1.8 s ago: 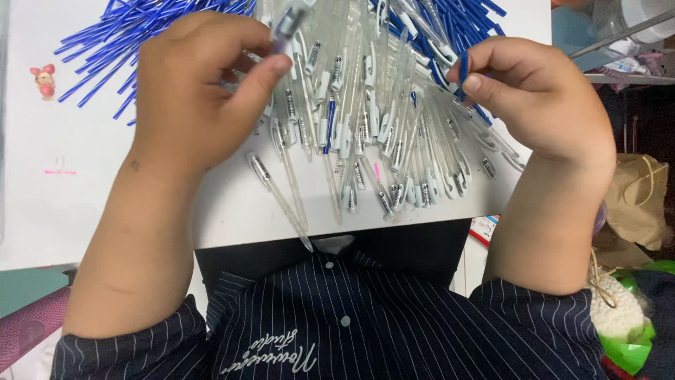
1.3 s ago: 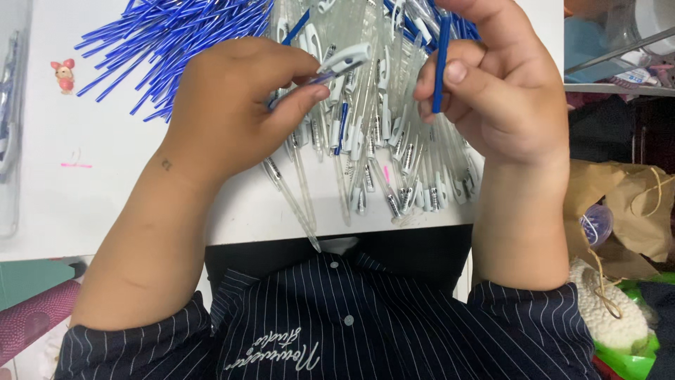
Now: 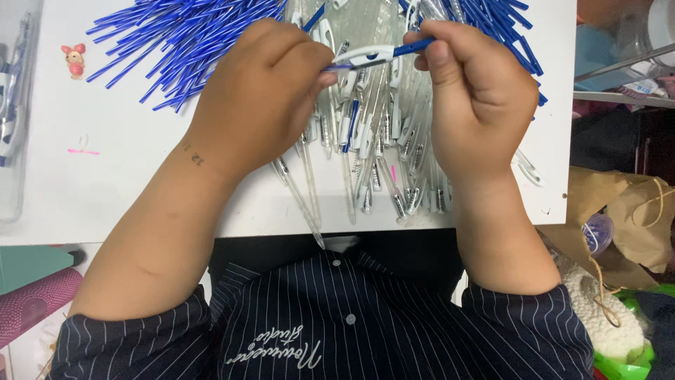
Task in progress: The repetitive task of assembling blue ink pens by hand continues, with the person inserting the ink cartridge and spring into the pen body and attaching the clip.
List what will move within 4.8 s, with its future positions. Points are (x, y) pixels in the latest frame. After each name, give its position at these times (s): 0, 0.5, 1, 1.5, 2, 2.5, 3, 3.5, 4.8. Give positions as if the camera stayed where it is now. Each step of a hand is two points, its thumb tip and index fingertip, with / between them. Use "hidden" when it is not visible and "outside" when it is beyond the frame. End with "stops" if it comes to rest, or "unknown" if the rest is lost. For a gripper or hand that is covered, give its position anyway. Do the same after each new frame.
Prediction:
clear pen barrel with white clip: (346, 63) (355, 72) (362, 77) (359, 81) (366, 87) (365, 79) (364, 86) (359, 84) hidden
dark blue pen plunger: (413, 47) (407, 58) (421, 64) (416, 69) (404, 78) (427, 59) (426, 68) (415, 68) hidden
left hand: (330, 68)/(323, 65) (346, 88)/(330, 83) (344, 91)/(340, 85) (349, 92)/(337, 89) (354, 97)/(351, 98) (357, 92)/(347, 93) (358, 97)/(345, 98) (355, 94)/(341, 96) unknown
right hand: (436, 43)/(427, 28) (425, 53)/(412, 49) (443, 57)/(439, 54) (432, 63)/(425, 63) (430, 69)/(416, 65) (440, 57)/(441, 50) (435, 66)/(433, 58) (423, 68)/(416, 60) (619, 117)/(617, 103)

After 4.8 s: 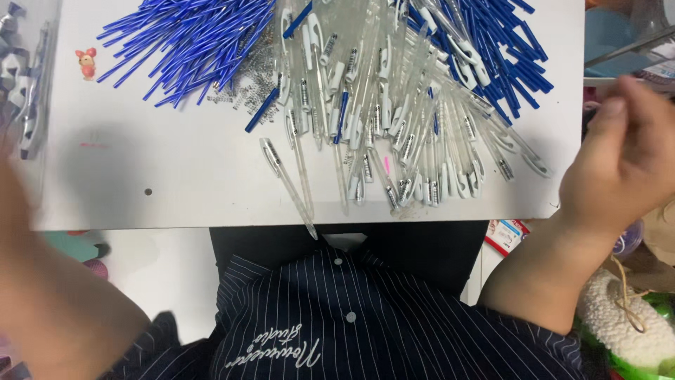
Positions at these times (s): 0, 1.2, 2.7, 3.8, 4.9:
clear pen barrel with white clip: (287, 187) (240, 141) (204, 122) (262, 136) (190, 123)
small metal spring: hidden hidden (274, 58) (273, 112) hidden
right hand: (619, 101)/(617, 86) (556, 146)/(551, 135) (274, 60)/(264, 58) (285, 103)/(277, 105) (224, 46)/(218, 48)

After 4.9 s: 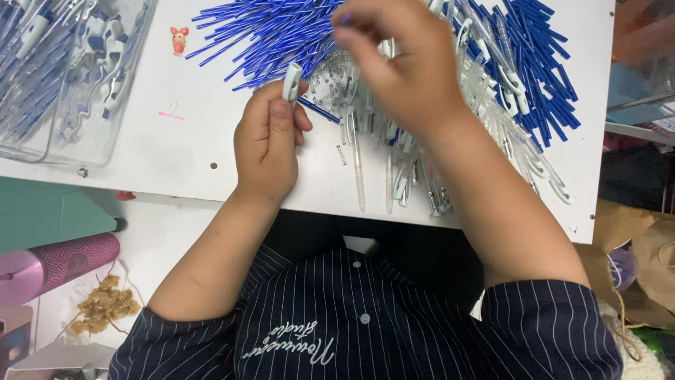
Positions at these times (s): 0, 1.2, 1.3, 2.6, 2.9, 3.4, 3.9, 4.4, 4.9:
clear pen barrel with white clip: (289, 93) (312, 106) (312, 105) (315, 99) (434, 57) (455, 62) (448, 55) (448, 50) (447, 48)
dark blue pen plunger: hidden hidden hidden hidden (554, 12) (530, 34) (528, 35) (507, 31) (499, 39)
thin blue ink refill: (344, 20) hidden hidden (304, 109) (420, 62) hidden hidden hidden hidden
left hand: (279, 102)/(302, 88) (301, 111)/(325, 102) (302, 111)/(324, 99) (324, 105)/(319, 86) (436, 67)/(449, 40) (446, 68)/(461, 70) (439, 59)/(450, 65) (440, 55)/(453, 59) (439, 51)/(446, 61)
right hand: (337, 30)/(332, 30) (375, 79)/(375, 72) (371, 107)/(366, 92) (385, 30)/(377, 22) outside (569, 25)/(576, 19) (578, 13)/(569, 20) (524, 32)/(497, 20) (529, 30)/(514, 36)

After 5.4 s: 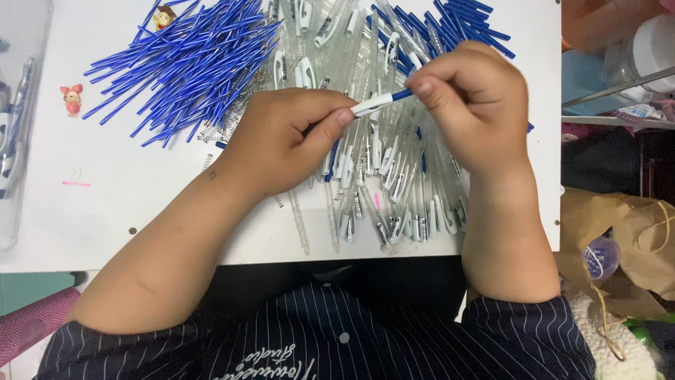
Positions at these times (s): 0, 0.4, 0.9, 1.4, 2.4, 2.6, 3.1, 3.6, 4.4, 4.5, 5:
dark blue pen plunger: (404, 94) (394, 103) (391, 107) (399, 77) (385, 78) (394, 82) (392, 89) (398, 81) (396, 81) (395, 81) (388, 92)
left hand: (348, 114)/(345, 132) (348, 117)/(350, 136) (349, 122)/(359, 132) (342, 124)/(362, 114) (345, 127)/(358, 104) (349, 131)/(366, 117) (353, 140)/(364, 122) (354, 137)/(368, 119) (354, 142)/(365, 118) (353, 141)/(364, 119) (349, 137)/(362, 131)
right hand: (414, 78)/(413, 88) (397, 92)/(393, 97) (396, 98)/(386, 94) (410, 70)/(395, 61) (392, 90)/(376, 78) (403, 75)/(390, 79) (397, 78)/(397, 97) (405, 76)/(391, 72) (402, 78)/(397, 80) (401, 79)/(394, 81) (388, 100)/(387, 93)

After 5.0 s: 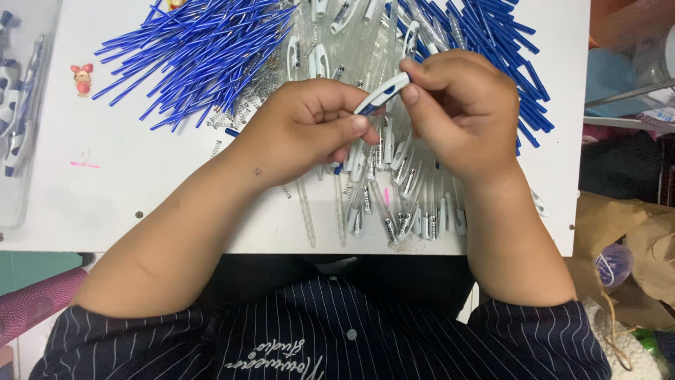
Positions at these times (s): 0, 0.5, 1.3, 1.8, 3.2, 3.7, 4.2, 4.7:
clear pen barrel with white clip: (364, 107) (371, 112) (365, 105) (280, 25) hidden hidden hidden hidden
dark blue pen plunger: (407, 77) (422, 78) (408, 75) hidden hidden hidden hidden hidden
left hand: (364, 124)/(378, 118) (371, 134)/(385, 117) (367, 125)/(376, 120) (255, 79)/(281, 29) (301, 41)/(310, 37) unknown
right hand: (407, 85)/(406, 78) (435, 67)/(422, 65) (410, 81)/(409, 85) (531, 18)/outside (393, 103)/(387, 100) (383, 83)/(379, 58) (274, 197)/(292, 185) (289, 181)/(292, 180)

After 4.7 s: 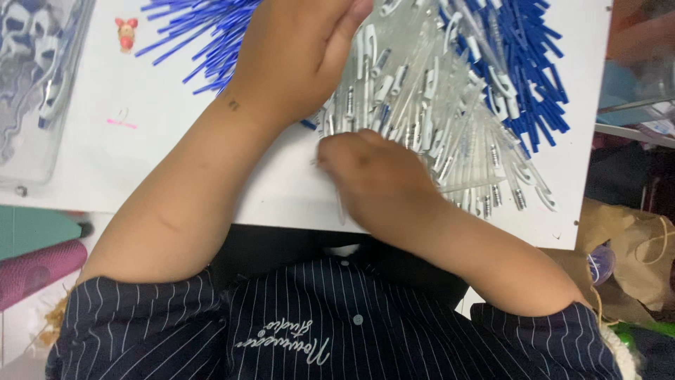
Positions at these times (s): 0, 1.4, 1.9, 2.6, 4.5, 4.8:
clear pen barrel with white clip: hidden (415, 81) (397, 63) (390, 57) hidden (381, 2)
left hand: (361, 6)/(336, 32) (408, 93)/(405, 105) (388, 77)/(396, 74) (382, 68)/(397, 57) outside/(316, 23) (372, 21)/(372, 45)
right hand: (333, 159)/(332, 160) (488, 73)/(500, 44) (544, 73)/(538, 76) (517, 63)/(511, 69) outside outside

